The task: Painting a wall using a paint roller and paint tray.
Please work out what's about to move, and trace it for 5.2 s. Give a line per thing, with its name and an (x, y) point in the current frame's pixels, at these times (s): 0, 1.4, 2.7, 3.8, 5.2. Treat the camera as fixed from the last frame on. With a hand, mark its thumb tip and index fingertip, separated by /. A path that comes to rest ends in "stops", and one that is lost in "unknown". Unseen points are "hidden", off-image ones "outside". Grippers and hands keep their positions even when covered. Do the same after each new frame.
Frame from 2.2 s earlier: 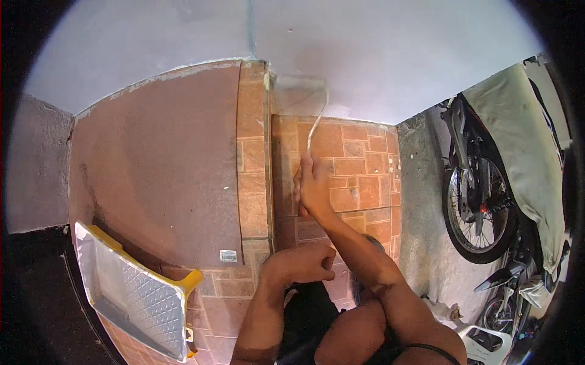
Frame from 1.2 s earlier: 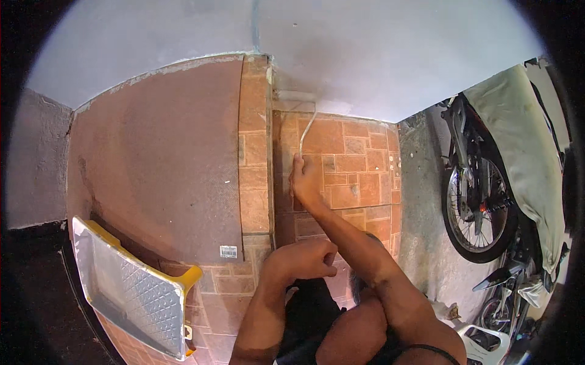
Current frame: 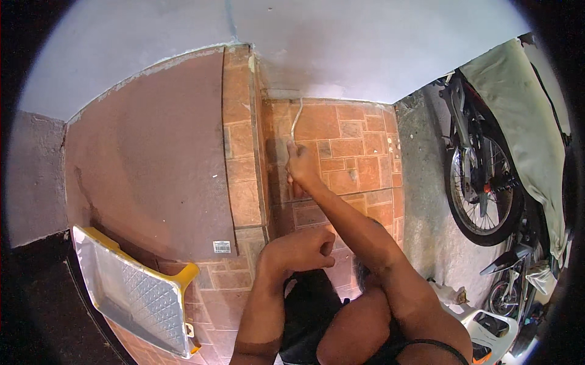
small paint roller with red-brown handle: (293, 128) (305, 126) (321, 128) (337, 127) (351, 128)
right hand: (290, 141)/(289, 156) (302, 143)/(301, 148) (317, 147)/(315, 150) (334, 145)/(333, 151) (349, 146)/(349, 155)

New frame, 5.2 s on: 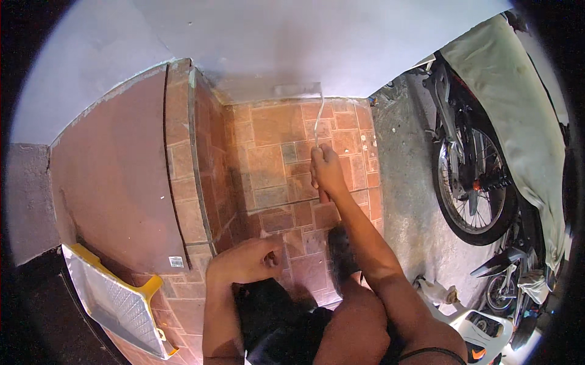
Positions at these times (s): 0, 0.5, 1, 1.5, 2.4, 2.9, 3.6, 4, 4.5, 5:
small paint roller with red-brown handle: (315, 128) (318, 129) (320, 127) (320, 131) (328, 124) (324, 120) (306, 109) (282, 132) (275, 122) (268, 136)
right hand: (314, 148)/(315, 158) (316, 148)/(318, 158) (318, 147)/(318, 158) (319, 146)/(319, 156) (324, 146)/(327, 154) (317, 144)/(318, 154) (302, 141)/(304, 153) (280, 151)/(281, 156) (270, 150)/(271, 154) (266, 152)/(268, 160)

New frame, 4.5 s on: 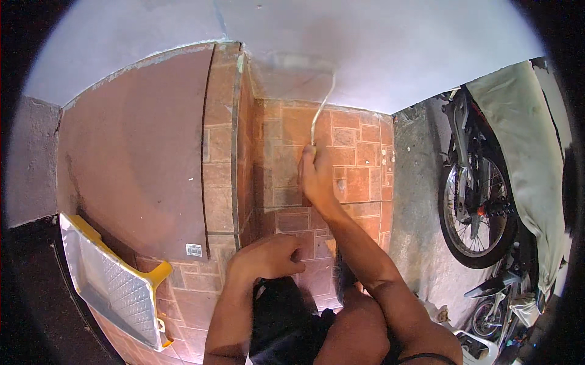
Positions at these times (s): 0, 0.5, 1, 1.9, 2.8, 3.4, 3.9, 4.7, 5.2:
small paint roller with red-brown handle: (314, 123) (301, 136) (311, 117) (303, 114) (295, 135) (289, 127) (288, 124) (329, 160) (316, 148)
left hand: (297, 264)/(294, 255) (301, 266)/(297, 255) (303, 267)/(299, 257) (303, 267)/(299, 258) (301, 266)/(298, 254) (304, 269)/(300, 258) (307, 270)/(299, 260) (304, 252)/(303, 248) (310, 254)/(304, 249)
right hand: (305, 150)/(303, 154) (296, 151)/(296, 160) (303, 144)/(300, 156) (295, 140)/(293, 154) (292, 152)/(291, 158) (284, 143)/(282, 150) (281, 144)/(279, 149) (330, 191)/(328, 194) (309, 178)/(312, 178)

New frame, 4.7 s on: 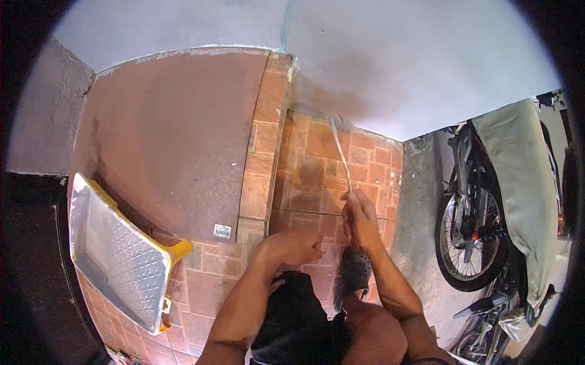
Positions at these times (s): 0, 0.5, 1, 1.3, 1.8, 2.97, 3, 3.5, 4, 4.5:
small paint roller with red-brown handle: (347, 172) (339, 159) (344, 171) (328, 147) (318, 134) (313, 142) (314, 144) (311, 144) (308, 143) (300, 148)
left hand: (315, 252)/(313, 249) (321, 254)/(314, 251) (324, 230)/(315, 223) (321, 189)/(309, 188) (321, 192)/(297, 170) (324, 196)/(302, 171) (325, 197)/(302, 171) (324, 197)/(303, 169) (325, 198)/(302, 170) (319, 201)/(306, 176)
right hand: (345, 199)/(342, 202) (330, 184)/(332, 185) (345, 180)/(333, 199) (327, 158)/(312, 176) (316, 142)/(302, 162) (314, 146)/(301, 164) (313, 147)/(302, 164) (309, 147)/(298, 163) (305, 149)/(293, 164) (296, 152)/(290, 167)

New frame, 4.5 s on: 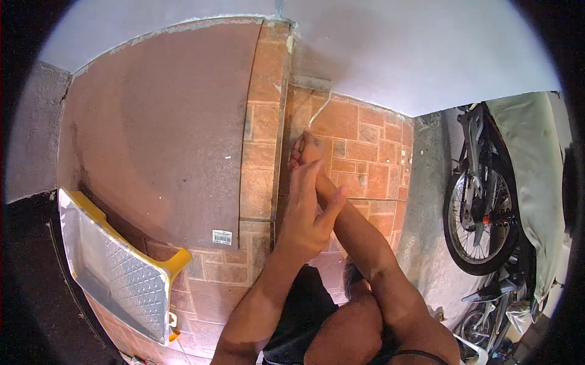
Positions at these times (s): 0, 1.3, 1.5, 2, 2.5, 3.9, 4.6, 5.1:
small paint roller with red-brown handle: (310, 123) (331, 110) (321, 118) (318, 124) (318, 117) (559, 214) (561, 245) (554, 230)
left hand: (340, 191)/(323, 161) (346, 193)/(335, 165) (348, 196)/(337, 167) (357, 197)/(343, 169) (346, 192)/(335, 166) (271, 258)/(264, 258) (267, 261)/(262, 257) (267, 256)/(261, 255)
right hand: (306, 129)/(299, 145) (329, 117)/(316, 143) (317, 124)/(309, 142) (308, 125)/(305, 140) (315, 124)/(306, 142) (554, 218)/(551, 236) unknown

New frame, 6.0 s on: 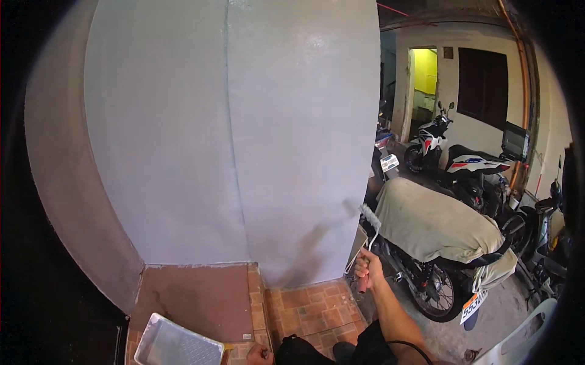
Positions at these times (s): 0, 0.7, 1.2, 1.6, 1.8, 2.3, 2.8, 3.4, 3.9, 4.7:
small paint roller with red-brown handle: (369, 245) (348, 246) (298, 180) (296, 218) (295, 190) (302, 232) (327, 214) (329, 210) (298, 190) (279, 206)
right hand: (363, 248)/(361, 257) (344, 252)/(344, 261) (299, 184)/(296, 197) (295, 224)/(293, 236) (294, 197)/(291, 209) (303, 237)/(300, 248) (328, 220)/(325, 233) (330, 215)/(327, 228) (299, 198)/(298, 214) (278, 213)/(277, 226)

